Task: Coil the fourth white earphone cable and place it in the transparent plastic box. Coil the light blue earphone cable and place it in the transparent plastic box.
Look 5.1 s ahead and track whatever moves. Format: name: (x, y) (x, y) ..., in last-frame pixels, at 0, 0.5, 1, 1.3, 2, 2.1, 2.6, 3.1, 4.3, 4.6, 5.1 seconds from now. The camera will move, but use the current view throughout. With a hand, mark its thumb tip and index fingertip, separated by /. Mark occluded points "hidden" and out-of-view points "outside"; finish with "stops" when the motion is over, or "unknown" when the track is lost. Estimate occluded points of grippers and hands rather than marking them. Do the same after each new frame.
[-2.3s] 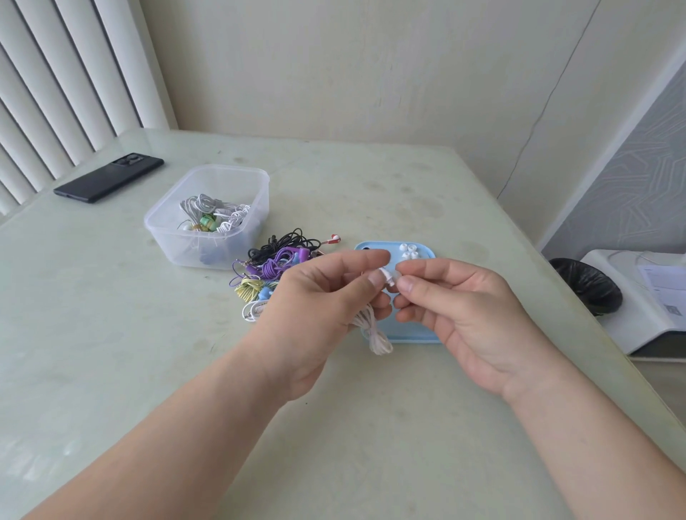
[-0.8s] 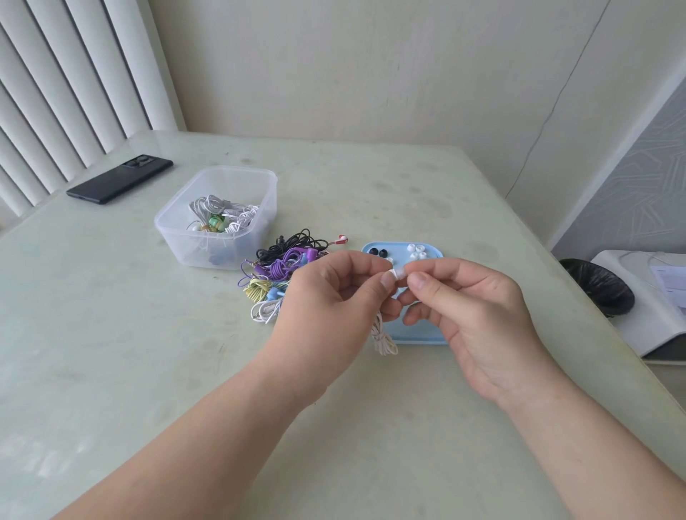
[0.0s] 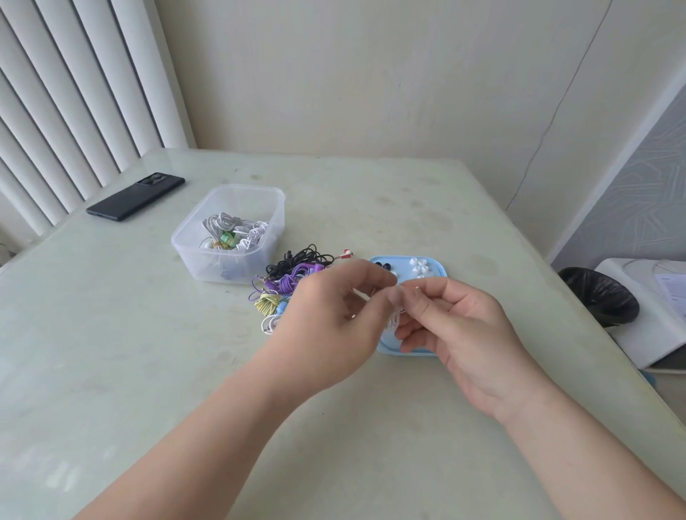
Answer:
white earphones: (390, 316) (268, 202) (259, 229) hidden hidden hidden hidden hidden hidden hidden hidden
light blue earphones: (282, 308) (282, 308) (282, 308) (282, 308) (323, 212) (317, 189) (318, 227) (350, 307) (361, 331) (363, 331) (357, 334)
left hand: (394, 292)/(393, 289) (268, 206)/(270, 191) (244, 206)/(241, 191) (302, 248)/(319, 249) (336, 236)/(311, 230) (341, 200)/(310, 207) (337, 261)/(321, 226) (355, 264)/(380, 284) (372, 312)/(359, 297) (364, 301)/(357, 279) (366, 297)/(363, 295)
right hand: (405, 294)/(397, 295) (319, 220)/(316, 221) (314, 206)/(310, 209) (339, 238)/(335, 241) (359, 318)/(352, 270) (351, 318)/(349, 274) (389, 292)/(371, 273) (389, 296)/(369, 282) (402, 289)/(386, 277) (396, 296)/(386, 281) (382, 316)/(381, 304)

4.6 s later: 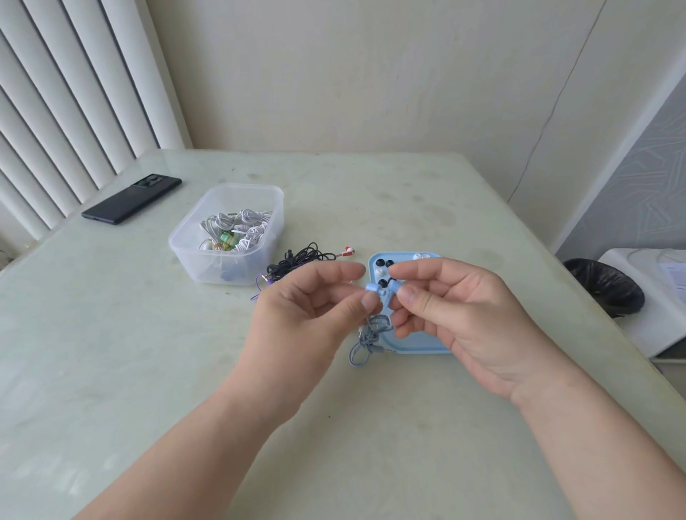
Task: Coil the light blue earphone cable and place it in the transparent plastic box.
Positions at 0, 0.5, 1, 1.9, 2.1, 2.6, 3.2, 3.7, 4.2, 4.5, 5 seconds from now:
light blue earphones: (370, 332) (365, 335) (366, 333) (392, 351) (388, 346) (388, 343) (387, 339) (384, 332) stops
white ear tip: hidden hidden (444, 296) (447, 286) (431, 269) (411, 285) (404, 284) (394, 277) (403, 280) stops
left hand: (369, 300)/(361, 278) (372, 296)/(368, 294) (373, 288)/(370, 279) (401, 304)/(400, 294) (395, 298)/(396, 287) (395, 299)/(396, 286) (392, 294)/(390, 286) (385, 288)/(381, 283) (390, 291)/(387, 284) stops
right hand: (402, 294)/(391, 279) (388, 315)/(387, 303) (471, 252)/(469, 245) (447, 284)/(451, 285) (433, 276)/(434, 271) (419, 295)/(411, 285) (415, 298)/(404, 287) (398, 295)/(394, 279) (409, 291)/(406, 284) (407, 291)/(402, 287) (407, 289)/(395, 288)

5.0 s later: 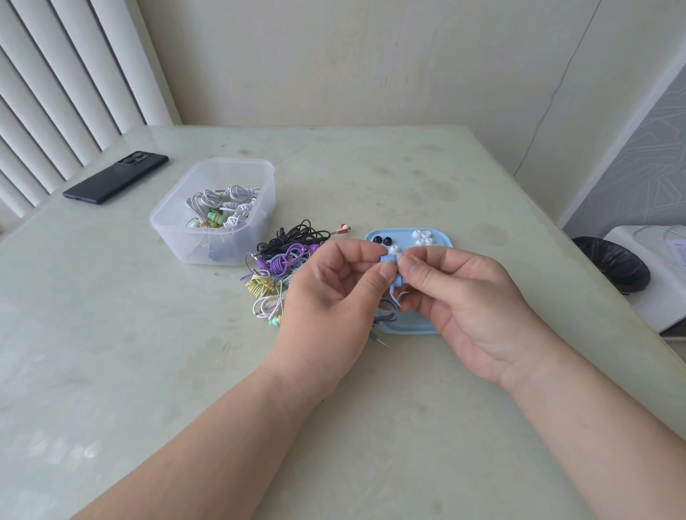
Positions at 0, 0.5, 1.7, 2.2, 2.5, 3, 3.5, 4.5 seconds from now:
light blue earphones: (384, 312) (383, 307) (378, 318) (384, 326) (386, 328) (386, 323) (383, 320) (379, 315)
white ear tip: (399, 257) (395, 255) (397, 258) (403, 267) (406, 272) (403, 269) (397, 268) (367, 273)
white ear tip: hidden hidden hidden hidden hidden hidden (430, 265) (406, 255)
left hand: (386, 269)/(382, 264) (386, 267)/(382, 262) (384, 269)/(384, 263) (393, 274)/(397, 274) (408, 296)/(400, 272) (402, 289)/(396, 262) (400, 288)/(390, 264) (396, 277)/(395, 262)
right hand: (404, 265)/(392, 265) (402, 268)/(396, 265) (413, 265)/(406, 255) (412, 279)/(408, 278) (417, 274)/(410, 259) (428, 258)/(416, 251) (433, 273)/(430, 269) (415, 260)/(407, 251)

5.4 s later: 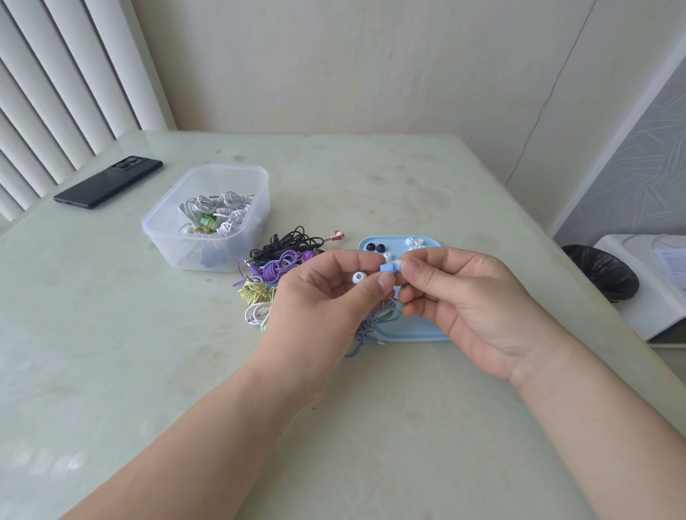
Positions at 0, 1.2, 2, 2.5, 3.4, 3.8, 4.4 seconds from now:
light blue earphones: (374, 319) (380, 313) (383, 311) (380, 305) (386, 275) (324, 222) (247, 189)
white ear tip: (398, 265) (388, 264) (381, 261) (371, 265) (367, 263) hidden hidden
left hand: (385, 280)/(382, 269) (383, 276)/(375, 272) (383, 281)/(375, 242) (387, 282)/(382, 267) (384, 279)/(378, 257) (326, 231)/(320, 204) (250, 196)/(242, 197)
right hand: (407, 271)/(396, 270) (404, 268)/(394, 267) (403, 272)/(387, 258) (398, 286)/(379, 258) (393, 278)/(389, 278) (376, 236)/(364, 244) (296, 185)/(305, 158)

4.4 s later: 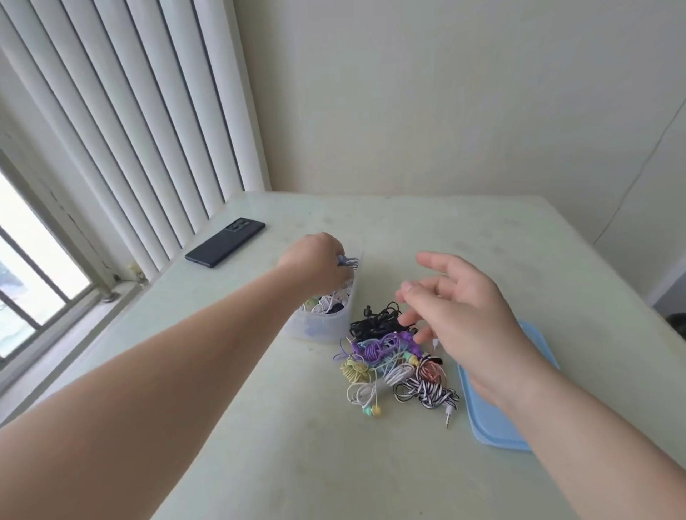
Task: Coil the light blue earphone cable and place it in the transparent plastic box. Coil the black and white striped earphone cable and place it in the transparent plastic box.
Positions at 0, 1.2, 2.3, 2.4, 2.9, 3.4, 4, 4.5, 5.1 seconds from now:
light blue earphones: (345, 262) (338, 280) stops
black and white striped earphones: (427, 392) (437, 396) (433, 316) (424, 319) (413, 356) (454, 414) (448, 399) (458, 407) (448, 408)
left hand: (348, 269)/(340, 269) (426, 421)/(437, 405) (481, 358)/(464, 327) (473, 352)/(461, 320) (467, 356)/(446, 358) (471, 381)/(489, 365) (452, 360)/(450, 342) (466, 369)/(469, 366) (455, 364)/(455, 363)
right hand: (407, 281)/(415, 253) (466, 364)/(454, 359) (483, 379)/(462, 334) (470, 390)/(464, 337) (478, 374)/(468, 361) (494, 387)/(487, 378) (490, 378)/(482, 357) (489, 374)/(484, 376) (553, 350)/(540, 337)

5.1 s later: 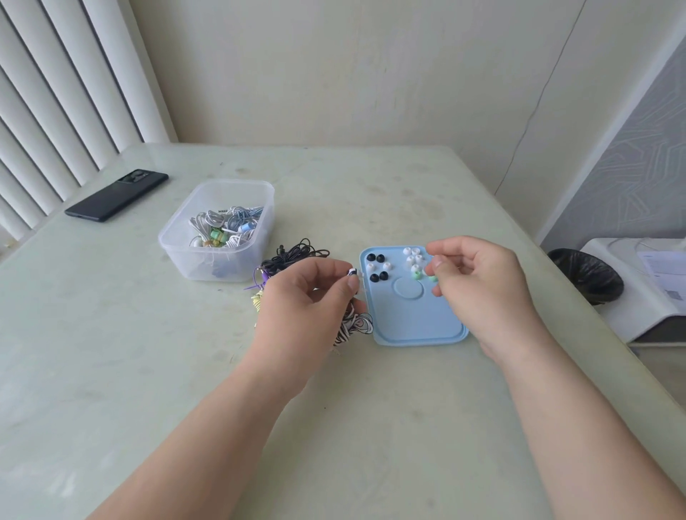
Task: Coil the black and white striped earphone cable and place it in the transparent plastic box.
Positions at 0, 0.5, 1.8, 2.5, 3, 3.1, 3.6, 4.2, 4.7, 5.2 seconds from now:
black ear tip: (384, 276) (382, 273) (372, 270) stops
left hand: (354, 278)/(355, 277) (353, 276)/(353, 275) (361, 277)/(366, 271) (365, 280)/(364, 278) (362, 280)/(362, 276) (360, 278)/(363, 273) (363, 281)/(363, 278) (368, 282)/(362, 281) (365, 283)/(361, 280) (361, 281)/(357, 278)
right hand: (439, 259)/(428, 248) (391, 272)/(384, 281) (381, 273)/(369, 276) (378, 273)/(371, 276) (381, 274)/(376, 278) (381, 276)/(379, 275) (379, 275)/(375, 277) (378, 275)/(374, 274) (378, 275)/(376, 274) (382, 275)/(373, 269)

